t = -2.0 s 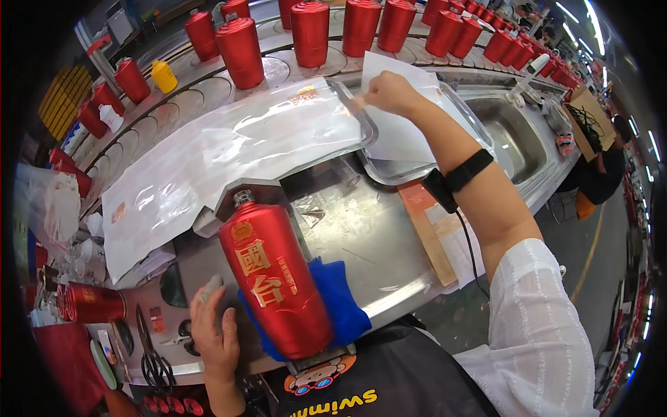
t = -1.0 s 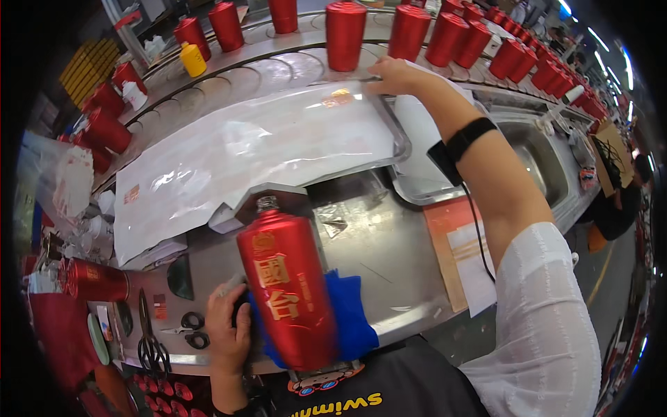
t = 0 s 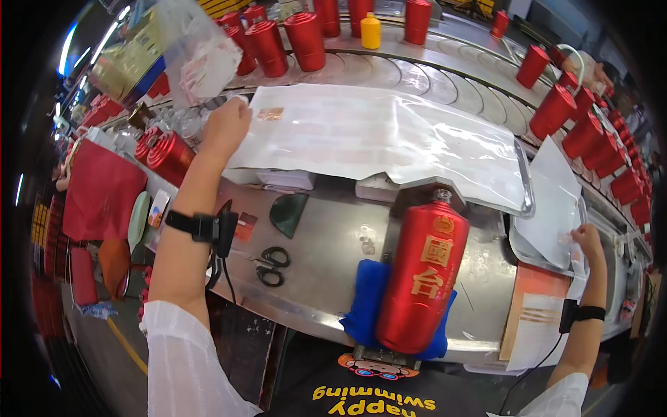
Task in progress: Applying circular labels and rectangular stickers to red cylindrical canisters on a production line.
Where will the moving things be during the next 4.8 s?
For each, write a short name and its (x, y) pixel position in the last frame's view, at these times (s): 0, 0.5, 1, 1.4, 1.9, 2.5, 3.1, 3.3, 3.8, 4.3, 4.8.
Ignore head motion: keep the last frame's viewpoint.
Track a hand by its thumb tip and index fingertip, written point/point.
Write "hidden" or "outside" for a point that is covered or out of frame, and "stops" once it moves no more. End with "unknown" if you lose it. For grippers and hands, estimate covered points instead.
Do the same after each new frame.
small white paper sheet: (550, 203) (550, 203) (550, 203) (550, 203) (550, 203) (550, 203) (550, 203) (550, 203) (550, 203) (551, 210) (539, 238)
small gold sticker: (565, 238) (566, 250) (570, 245) hidden hidden hidden (576, 250) stops
small gold sticker: (271, 114) (271, 114) (271, 114) (257, 126) (351, 138) (562, 212) (568, 226) (575, 233) stops
left hand: (249, 111)/(245, 112) (236, 107)/(216, 115) (241, 109)/(220, 121) (247, 124)/(243, 129) (249, 97)/(245, 99) (496, 170)/(502, 148) (258, 183)/(255, 161) (261, 182)/(259, 158) (251, 187)/(254, 160) (250, 192)/(255, 161) (243, 203)/(241, 172)
right hand: (570, 228)/(576, 233) (575, 252)/(576, 255) (569, 253)/(566, 249) (582, 240)/(583, 230) (574, 209)/(571, 191) (561, 201)/(556, 191) (573, 215)/(574, 210) (571, 212)/(566, 203) (579, 218)/(575, 206) (569, 175)/(570, 174) (547, 224)/(551, 212)

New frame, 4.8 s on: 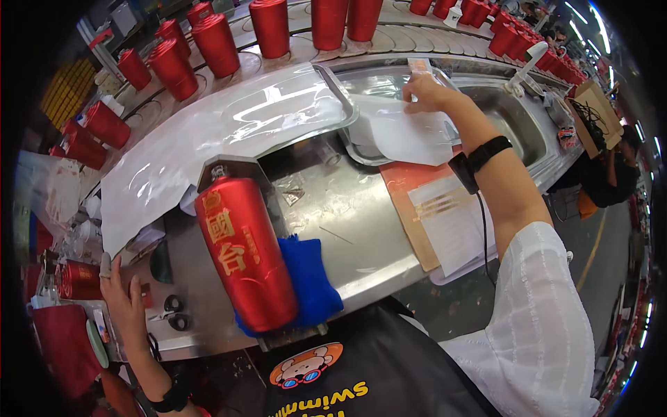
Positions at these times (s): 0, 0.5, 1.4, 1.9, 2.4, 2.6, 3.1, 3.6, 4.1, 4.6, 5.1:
small white paper sheet: (404, 130) (527, 106) hidden hidden hidden hidden hidden hidden hidden hidden hidden
long white cover sheet: (214, 136) (214, 136) (214, 136) (214, 136) (214, 136) (203, 153) (199, 147) (264, 81) (269, 102) (282, 75) (300, 77)
left hand: (131, 280)/(115, 257) (135, 272)/(123, 254) (116, 254)/(118, 252) (117, 248)/(118, 246) (116, 243)/(118, 243) (112, 241)/(113, 239) (109, 237)/(112, 236) (114, 250)/(118, 252) (184, 171)/(172, 147) (182, 85)/(188, 76) (155, 182)/(161, 160)
right hand: (406, 112)/(405, 100) (546, 128)/(541, 125) (554, 144)/(547, 123) (94, 191)/(90, 192) (121, 229)/(121, 223) (116, 238)/(118, 227) (109, 204)/(115, 192) (238, 61)/(253, 54) (274, 105)/(282, 91) (262, 77)/(274, 76) (270, 114)/(302, 87)

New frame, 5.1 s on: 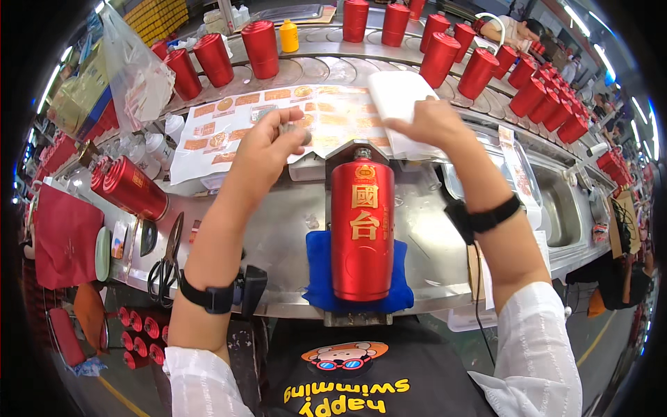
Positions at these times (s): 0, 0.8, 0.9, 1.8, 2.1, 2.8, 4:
long white cover sheet: (402, 104) (453, 80) (457, 78) (521, 317) hidden hidden hidden
gold label strip with round medallion: (349, 92) (349, 92) (349, 92) (349, 92) (349, 92) (349, 92) (373, 78)
dark green plastic scraper: hidden hidden hidden (522, 335) (567, 282) hidden hidden
left hand: (302, 129)/(303, 115) (277, 256)/(280, 238) (283, 258)/(286, 241) (354, 294)/(319, 238) (355, 291)/(323, 237) (350, 304)/(327, 253) (352, 306)/(328, 252)
right hand: (394, 127)/(423, 117) (483, 79)/(473, 73) (486, 82)/(476, 74) (536, 328)/(531, 326) (573, 275)/(574, 260) (408, 94)/(424, 98) (412, 89)/(419, 91)

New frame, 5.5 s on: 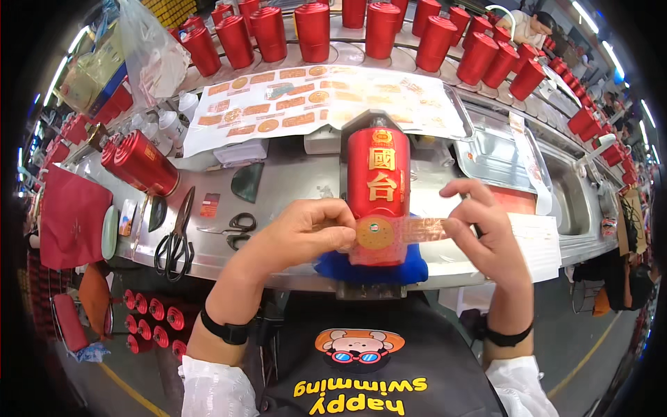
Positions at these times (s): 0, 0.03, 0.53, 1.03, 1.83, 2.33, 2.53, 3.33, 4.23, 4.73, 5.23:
left hand: (353, 238)/(351, 239) (353, 236)/(351, 237) (353, 223)/(349, 229) (353, 219)/(348, 226) (356, 220)/(347, 224) (354, 221)/(348, 225) (350, 217)/(343, 219) (377, 220)/(347, 176) (384, 219)/(346, 174) (372, 247)/(341, 180) (371, 241)/(344, 183)
right hand: (444, 226)/(452, 229) (443, 227)/(449, 230) (437, 225)/(438, 231) (436, 224)/(438, 230) (430, 226)/(433, 229) (423, 228)/(427, 230) (431, 221)/(435, 218) (393, 254)/(390, 215) (398, 237)/(410, 190) (408, 219)/(402, 186) (432, 238)/(419, 206)

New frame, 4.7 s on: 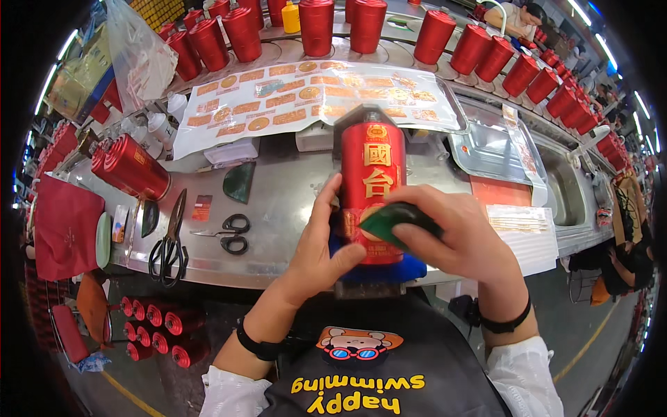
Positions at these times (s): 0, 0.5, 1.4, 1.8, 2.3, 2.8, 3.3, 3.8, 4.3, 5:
gold label strip with round medallion: (375, 222) (377, 221) (375, 220) (374, 220) (376, 221) (376, 221) (392, 221) (381, 221) stops
dark green plastic scraper: (396, 224) (404, 228) (415, 235) (417, 247) (416, 244) (387, 275) (378, 283) (389, 266) (421, 248) (429, 218)
left hand: (370, 245)/(335, 178) (369, 240)/(339, 180) (384, 232)/(339, 174) (382, 231)/(338, 175) (358, 239)/(337, 185) (374, 263)/(336, 184) (373, 260)/(346, 185) (371, 262)/(337, 188) (350, 263)/(371, 248) (369, 272)/(386, 249)
right hand: (407, 216)/(399, 182) (430, 234)/(417, 202) (416, 256)/(395, 231) (415, 265)/(394, 248) (407, 263)/(392, 243) (412, 279)/(405, 264) (401, 295)/(394, 282) (404, 282)/(399, 275) (423, 238)/(426, 232) (425, 218)/(425, 204)

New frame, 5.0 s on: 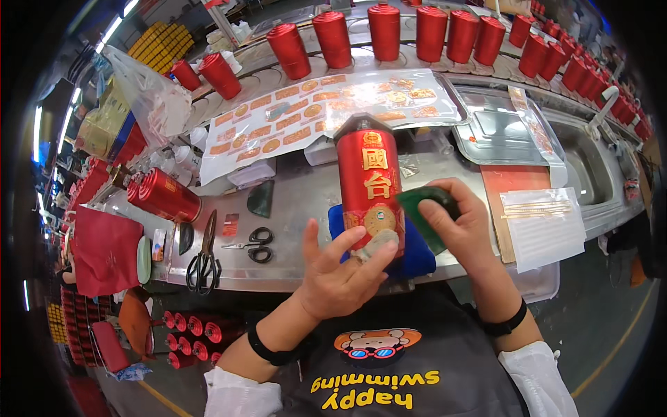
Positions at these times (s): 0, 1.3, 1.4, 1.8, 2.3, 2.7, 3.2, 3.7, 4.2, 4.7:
gold label strip with round medallion: (379, 220) (384, 221) (383, 221) (401, 221) stops
dark green plastic scraper: (427, 213) (439, 225) (441, 224) (441, 224) (433, 205) (420, 194) (432, 194) (439, 208) (437, 206) (390, 179)
left hand: (376, 270)/(387, 246) (372, 262)/(371, 220) (368, 263)/(356, 216) (364, 254)/(335, 199) (368, 218)/(342, 183) (371, 223)/(338, 182) (377, 219)/(339, 178) (382, 215)/(338, 173) (364, 215)/(337, 180) (361, 241)/(342, 196)
right hand: (422, 213)/(423, 200) (436, 214)/(439, 203) (437, 212)/(440, 200) (439, 212)/(441, 197) (433, 201)/(426, 174) (411, 203)/(416, 163) (431, 181)/(425, 161) (440, 195)/(434, 178) (436, 191)/(432, 176) (373, 179)/(363, 168)

